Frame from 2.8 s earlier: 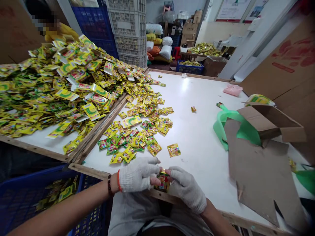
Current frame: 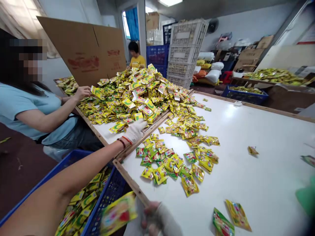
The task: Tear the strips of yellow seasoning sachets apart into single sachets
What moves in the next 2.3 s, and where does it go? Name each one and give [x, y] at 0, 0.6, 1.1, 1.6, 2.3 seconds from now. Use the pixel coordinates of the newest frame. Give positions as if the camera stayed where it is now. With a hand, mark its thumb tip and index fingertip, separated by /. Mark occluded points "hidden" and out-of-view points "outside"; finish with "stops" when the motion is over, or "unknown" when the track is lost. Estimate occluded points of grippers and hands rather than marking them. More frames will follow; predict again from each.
left hand: [144, 130]/[147, 126] [160, 160]/[167, 151] [194, 216]/[194, 203] [198, 217]/[199, 213] [203, 217]/[202, 217]

